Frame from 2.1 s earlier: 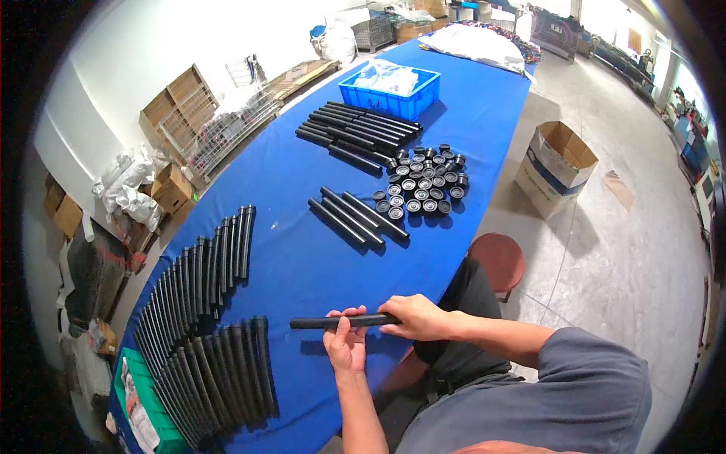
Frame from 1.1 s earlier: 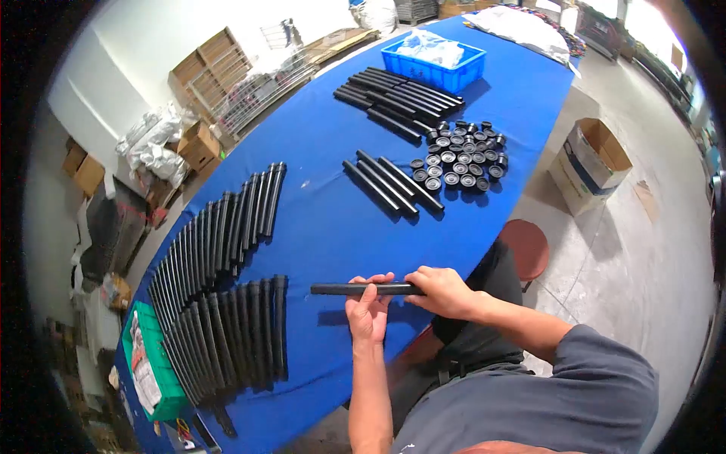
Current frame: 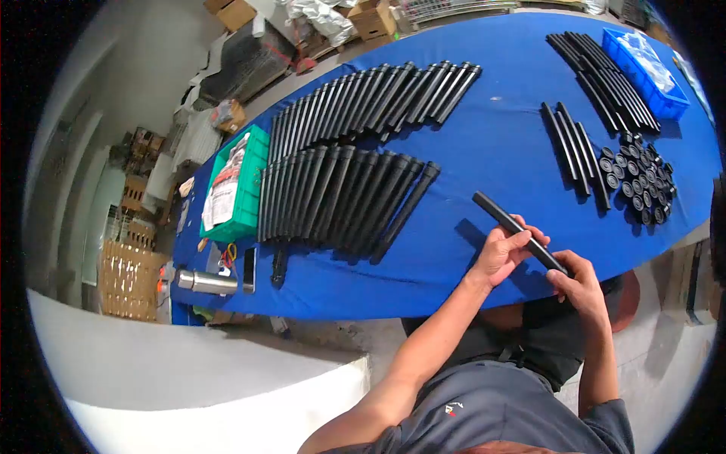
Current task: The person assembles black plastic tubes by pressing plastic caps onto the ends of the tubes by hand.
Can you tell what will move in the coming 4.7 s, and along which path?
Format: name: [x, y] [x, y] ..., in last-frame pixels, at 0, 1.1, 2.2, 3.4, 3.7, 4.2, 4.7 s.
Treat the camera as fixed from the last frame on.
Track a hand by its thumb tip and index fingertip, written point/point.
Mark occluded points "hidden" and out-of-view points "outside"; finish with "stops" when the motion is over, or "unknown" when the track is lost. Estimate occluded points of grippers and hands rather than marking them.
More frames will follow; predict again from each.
black plastic tube with cap: [523, 235] [531, 236] [541, 235] [475, 87] [472, 91] [467, 100] [467, 100]
left hand: [526, 233]/[523, 223] [533, 237]/[532, 224] [514, 219]/[493, 191] [468, 101]/[460, 91] [466, 101]/[462, 93] [389, 104]/[385, 93] [388, 104]/[383, 94]
right hand: [548, 282]/[549, 265] [554, 275]/[558, 261] [565, 272]/[564, 265] [569, 227]/[571, 220] stops

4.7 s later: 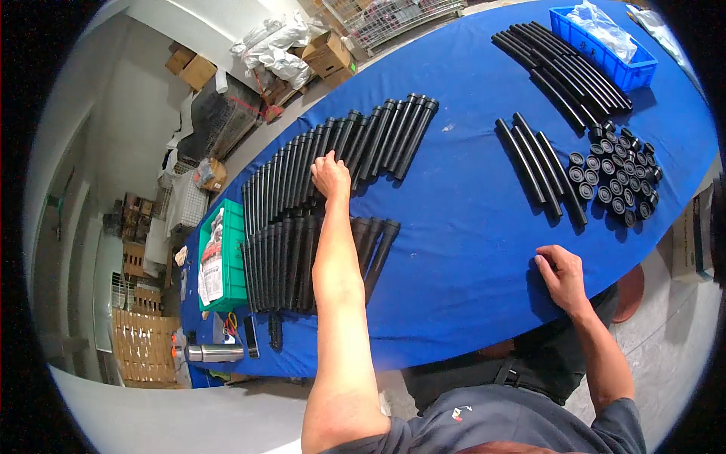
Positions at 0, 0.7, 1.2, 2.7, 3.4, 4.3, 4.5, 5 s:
black plastic tube: [521, 161] [521, 161] [521, 161] [503, 183] [473, 245] [473, 243] [467, 244] [459, 316]
round black plastic cap: [585, 192] [585, 192] [585, 192] [585, 192] hidden [548, 265] stops
left hand: [339, 162]/[333, 153] [340, 165]/[331, 157] [452, 201]/[445, 191] [471, 227]/[467, 215] [484, 234]/[477, 223] [477, 233]/[475, 221] [469, 247]/[482, 235] [468, 327]/[480, 310]
right hand: [539, 259]/[541, 253] [538, 258]/[541, 253] [539, 261]/[541, 255] [511, 225]/[511, 209] [590, 199]/[587, 188] [542, 276]/[552, 242] [541, 277]/[552, 239] [550, 274]/[561, 245]

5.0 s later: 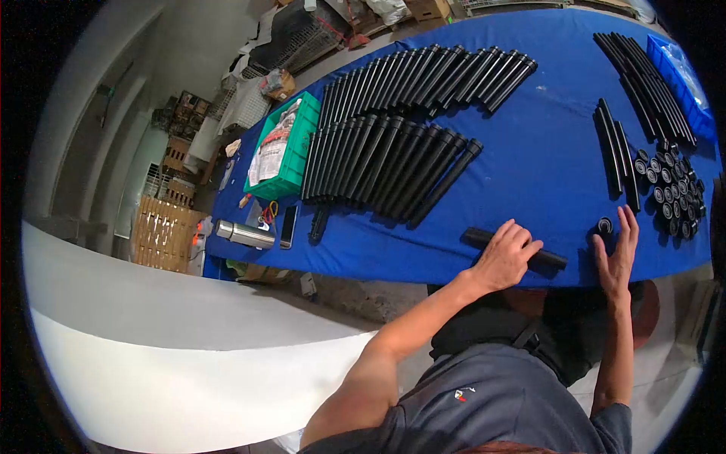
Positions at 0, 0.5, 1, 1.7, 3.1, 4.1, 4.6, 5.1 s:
black plastic tube: [516, 247] [533, 242] [552, 248] [549, 257] [558, 248] [563, 256] [549, 227] [530, 183]
left hand: [523, 258]/[539, 244] [533, 258]/[542, 233] [514, 259]/[519, 242] [511, 262]/[516, 246] [530, 255]/[532, 235] [532, 268]/[535, 247] [531, 245]/[538, 238] [548, 198]/[547, 183]
right hand: [604, 236]/[621, 208] [549, 255]/[550, 229] [553, 263]/[555, 230] [564, 273]/[555, 246] [555, 266]/[553, 232] [569, 269]/[561, 248] [560, 250]/[561, 236] [598, 245]/[603, 210]

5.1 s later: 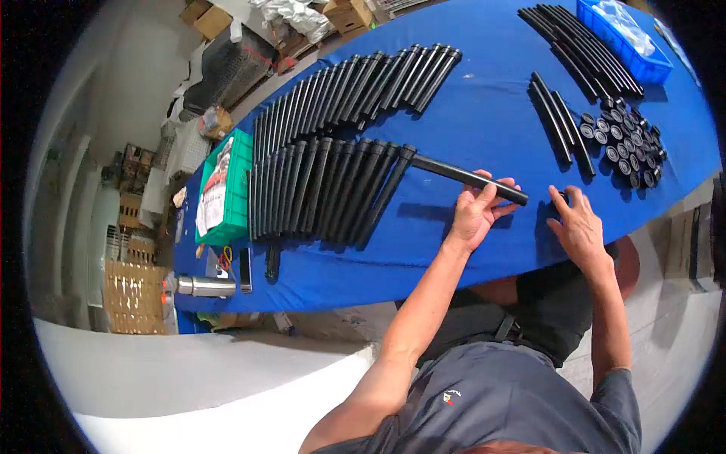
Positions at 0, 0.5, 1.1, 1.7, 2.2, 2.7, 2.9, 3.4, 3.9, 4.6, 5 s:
black plastic tube: [470, 178] [462, 183] [459, 183] [466, 178] [484, 182] [482, 182] [484, 183] [486, 186] stops
round black plastic cap: [561, 199] [524, 195] [519, 199] [524, 199] [538, 211] [533, 212] stops
left hand: [493, 188]/[489, 173] [481, 188]/[472, 173] [485, 187]/[477, 178] [492, 182]/[485, 178] [490, 179]/[487, 175] [494, 181]/[488, 176] [495, 181]/[490, 176] [491, 181]/[487, 176] [490, 183]/[485, 177] [490, 183]/[487, 176] [491, 181]/[487, 171]
right hand: [557, 221]/[554, 185] [518, 205]/[518, 182] [515, 204]/[515, 187] [518, 203]/[518, 188] [522, 214]/[527, 194] [519, 216]/[527, 202] [520, 217]/[528, 202] [516, 222]/[526, 207] [515, 219]/[524, 204] [517, 222]/[527, 210] [518, 220]/[529, 207]

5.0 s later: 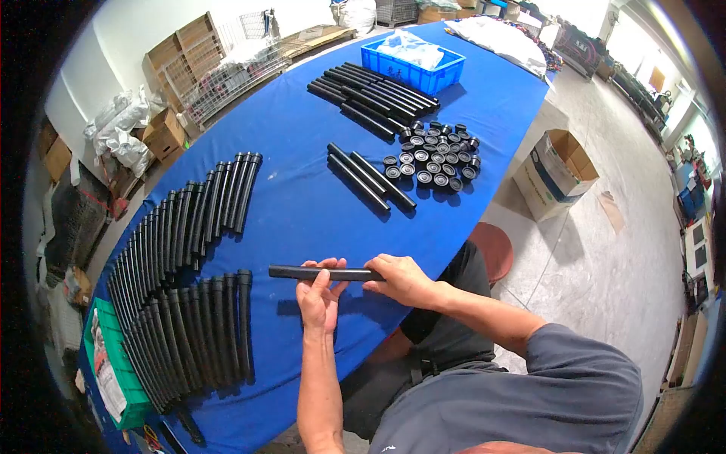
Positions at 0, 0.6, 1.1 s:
right hand: [364, 288]/[369, 271] [364, 297]/[369, 288] [362, 288]/[361, 269]

